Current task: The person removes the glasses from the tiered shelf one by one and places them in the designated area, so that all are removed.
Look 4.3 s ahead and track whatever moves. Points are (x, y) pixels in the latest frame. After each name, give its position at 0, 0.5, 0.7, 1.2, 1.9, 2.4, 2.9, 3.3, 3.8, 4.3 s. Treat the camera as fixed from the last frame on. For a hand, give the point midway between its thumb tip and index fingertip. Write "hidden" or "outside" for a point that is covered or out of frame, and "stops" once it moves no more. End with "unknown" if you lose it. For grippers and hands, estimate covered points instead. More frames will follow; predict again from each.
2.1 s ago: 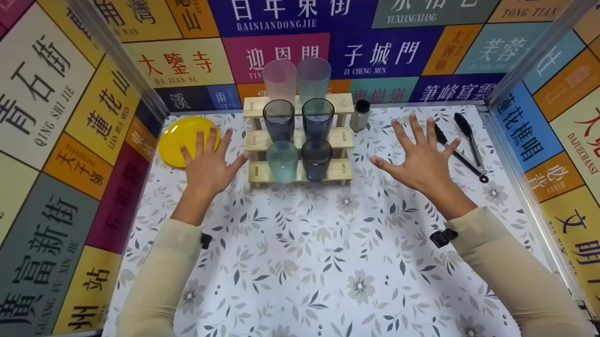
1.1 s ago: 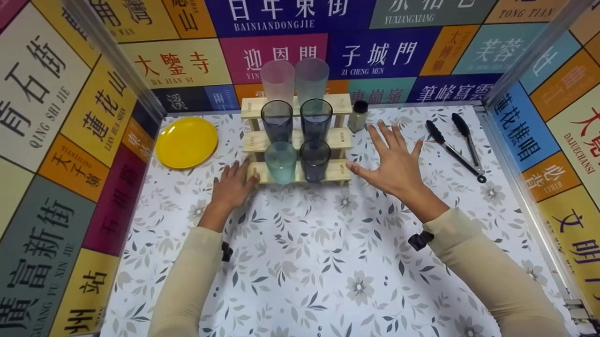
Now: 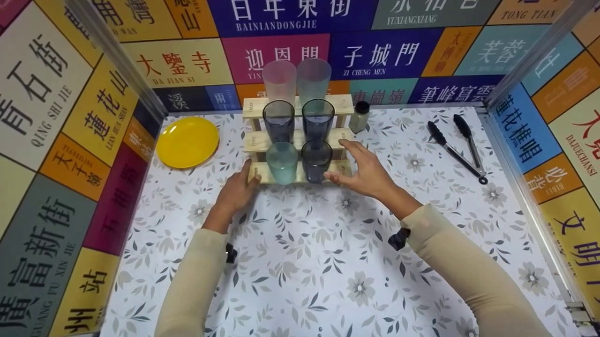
small dark blue cup: (316, 161) (316, 161) (316, 161) (316, 161) (316, 159) (332, 157) (358, 156) (378, 149) stops
right hand: (339, 152) (329, 152) (323, 153) (318, 152) (318, 151) (333, 149) (360, 146) (380, 139) (384, 133) (382, 134)

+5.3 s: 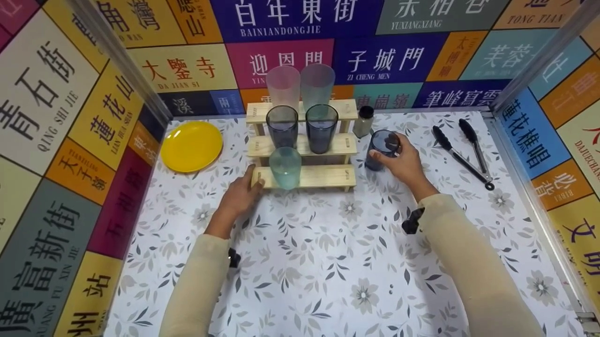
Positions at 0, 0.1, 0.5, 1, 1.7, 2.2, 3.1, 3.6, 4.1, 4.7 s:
right hand: (387, 139) (388, 138) (390, 135) (385, 135) (349, 153) (324, 163) (296, 160) (289, 159) stops

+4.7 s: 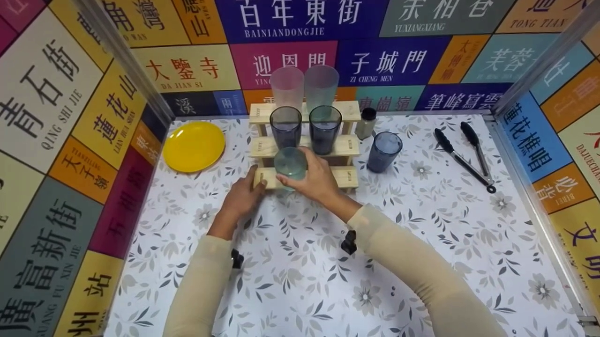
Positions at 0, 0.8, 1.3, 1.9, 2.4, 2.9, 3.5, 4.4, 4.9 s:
small teal cup: (291, 167) (309, 166) (325, 167) (348, 167) (366, 167) (384, 166) (408, 166) (415, 154) (413, 153)
right hand: (293, 158) (311, 158) (327, 159) (350, 158) (367, 157) (385, 157) (408, 155) (420, 141) (417, 139)

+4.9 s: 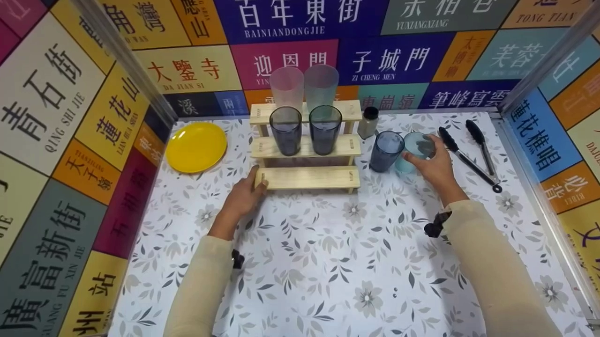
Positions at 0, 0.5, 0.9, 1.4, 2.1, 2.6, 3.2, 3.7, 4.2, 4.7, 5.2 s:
tall dark blue cup: (324, 129) (324, 129) (324, 129) (324, 129) (324, 129) (324, 129) (325, 129) (325, 129) (326, 130) (335, 130) (354, 131)
right hand: (420, 138) (422, 139) (430, 131) (401, 122) (352, 123) (334, 118) (327, 114) (326, 116) (327, 116) (336, 117) (355, 118)

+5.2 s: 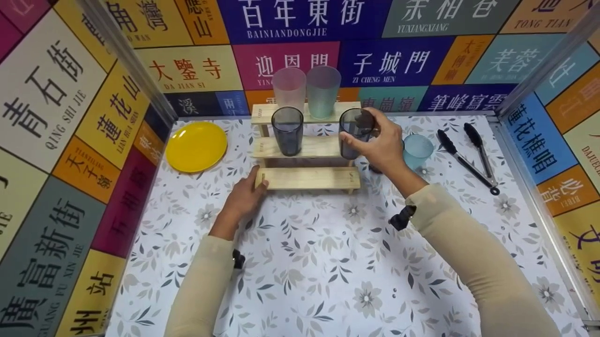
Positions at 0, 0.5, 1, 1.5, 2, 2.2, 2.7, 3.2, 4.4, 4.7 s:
tall dark blue cup: (355, 132) (378, 131) (401, 129) (422, 129) (447, 128) (455, 127) (461, 130) (452, 144) (445, 152) (444, 152)
right hand: (356, 119) (381, 117) (402, 116) (424, 113) (448, 111) (455, 111) (462, 114) (458, 128) (447, 139) (448, 139)

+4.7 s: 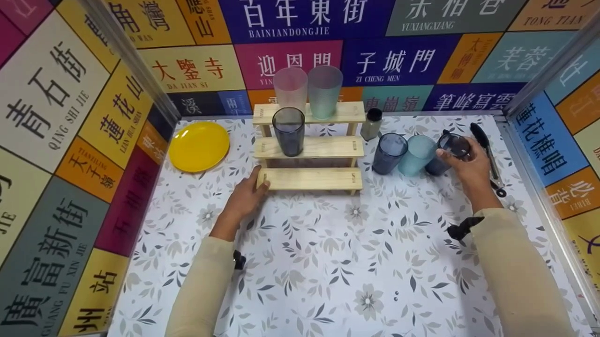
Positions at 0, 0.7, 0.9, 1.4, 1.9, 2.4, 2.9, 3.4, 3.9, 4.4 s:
right hand: (453, 139) (462, 127) (453, 122) (407, 118) (359, 125) (321, 128) (298, 123) (291, 118) stops

